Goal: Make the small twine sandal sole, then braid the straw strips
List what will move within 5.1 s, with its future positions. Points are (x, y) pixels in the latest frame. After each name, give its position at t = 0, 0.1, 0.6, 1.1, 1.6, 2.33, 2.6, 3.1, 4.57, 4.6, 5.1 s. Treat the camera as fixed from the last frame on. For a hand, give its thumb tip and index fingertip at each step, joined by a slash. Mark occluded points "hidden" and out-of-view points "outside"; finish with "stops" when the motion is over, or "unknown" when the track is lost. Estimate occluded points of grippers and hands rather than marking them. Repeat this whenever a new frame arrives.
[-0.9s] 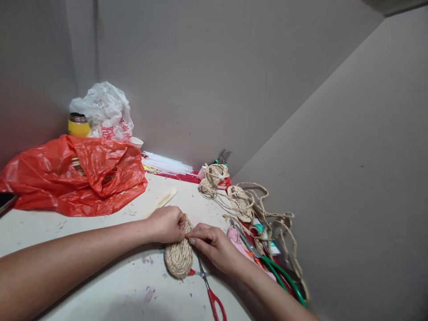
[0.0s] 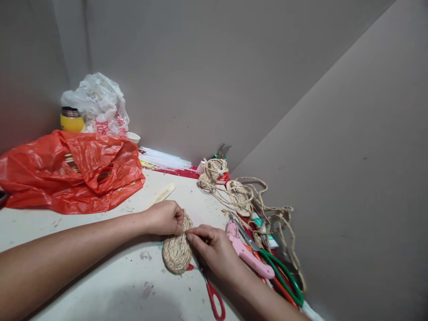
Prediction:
right hand: (189, 235)/(181, 236) (187, 234)/(180, 234) (185, 231)/(180, 235) (185, 233)/(181, 235) (185, 231)/(182, 234) (186, 233)/(183, 237) (190, 234)/(184, 236) (192, 232)/(183, 235) (268, 251)/(264, 248) (267, 251)/(264, 248) (254, 263)/(244, 249)

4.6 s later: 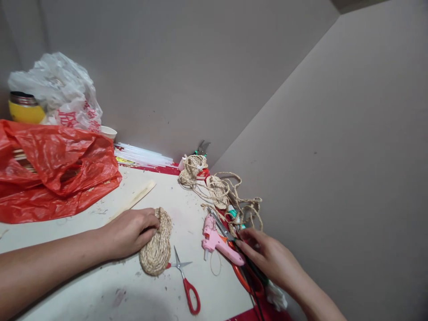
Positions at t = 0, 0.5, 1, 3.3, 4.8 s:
pink hot glue gun: (216, 241) (214, 240) (229, 244) (196, 238) (195, 238)
right hand: (239, 241)/(236, 238) (228, 253)/(219, 241) (219, 251)/(223, 268) (188, 244)/(195, 267) (186, 245)/(198, 270)

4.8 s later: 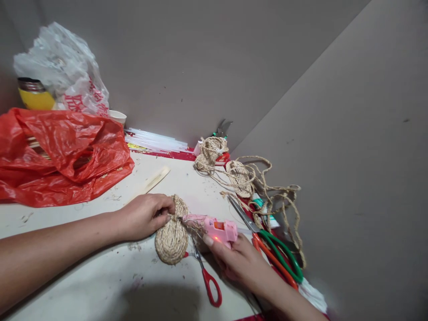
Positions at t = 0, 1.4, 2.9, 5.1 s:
twine sandal sole: (172, 234) (172, 232) (174, 233) (186, 235)
pink hot glue gun: (217, 230) (220, 229) (263, 242) (235, 233)
left hand: (167, 217)/(172, 218) (167, 215)/(170, 212) (171, 217)/(165, 214) (178, 232)/(172, 240)
right hand: (205, 236)/(219, 264) (206, 232)/(222, 263) (249, 248)/(244, 242) unknown

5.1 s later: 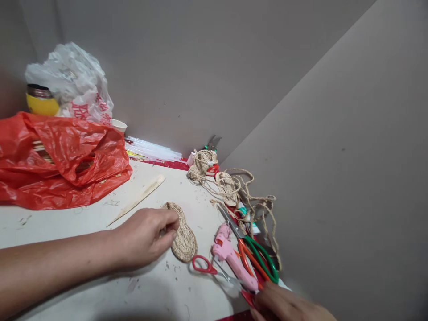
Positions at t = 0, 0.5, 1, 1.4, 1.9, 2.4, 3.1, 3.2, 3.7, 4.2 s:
twine sandal sole: (183, 236) (177, 230) (177, 230) (178, 228) (158, 243) (156, 245) (156, 247) (155, 246) (152, 252) (152, 256)
small red-handled scissors: hidden (205, 266) (216, 250) (223, 241) (211, 267) (187, 255) (182, 253) (182, 255) (177, 265) (172, 269)
left hand: (175, 234)/(169, 241) (204, 294)/(191, 292) (197, 296)/(179, 308) (181, 280)/(181, 268) (147, 283)/(140, 279) (144, 280)/(142, 272) (143, 280)/(145, 270) (143, 280)/(145, 270) (146, 246)/(153, 239) (153, 240)/(153, 243)

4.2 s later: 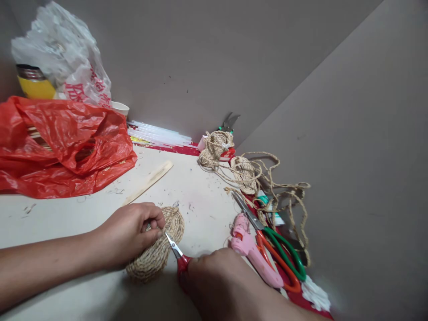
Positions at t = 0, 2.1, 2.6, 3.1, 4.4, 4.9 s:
twine sandal sole: (157, 248) (153, 251) (150, 262) (150, 272) hidden (200, 174)
small red-handled scissors: (181, 259) hidden outside outside stops
left hand: (158, 231)/(159, 234) (142, 236)/(147, 229) (142, 235)/(148, 225) (150, 268)/(144, 253) (157, 271)/(131, 274) (157, 268)/(148, 288)

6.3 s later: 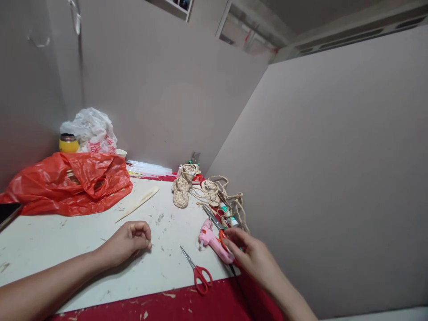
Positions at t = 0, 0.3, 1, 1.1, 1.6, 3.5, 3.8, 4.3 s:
pink hot glue gun: (212, 241) (209, 237) (251, 237) (247, 240) (242, 236) (235, 243) (233, 235) (233, 235)
pale straw strip: (140, 203) (140, 203) (140, 203) (140, 203) (140, 203) (146, 197) (149, 194) (137, 205)
left hand: (149, 245)/(148, 243) (149, 243)/(154, 225) (149, 241)/(154, 225) (150, 241)/(155, 225) (152, 242)/(155, 231) (144, 198)/(144, 194) (148, 198)/(149, 194) (144, 195)/(141, 191)
right hand: (225, 239)/(222, 233) (215, 246)/(214, 232) (252, 245)/(245, 240) (249, 248)/(243, 242) (243, 239)/(229, 237) (231, 254)/(224, 237) (173, 202)/(171, 205) (181, 195)/(181, 189)

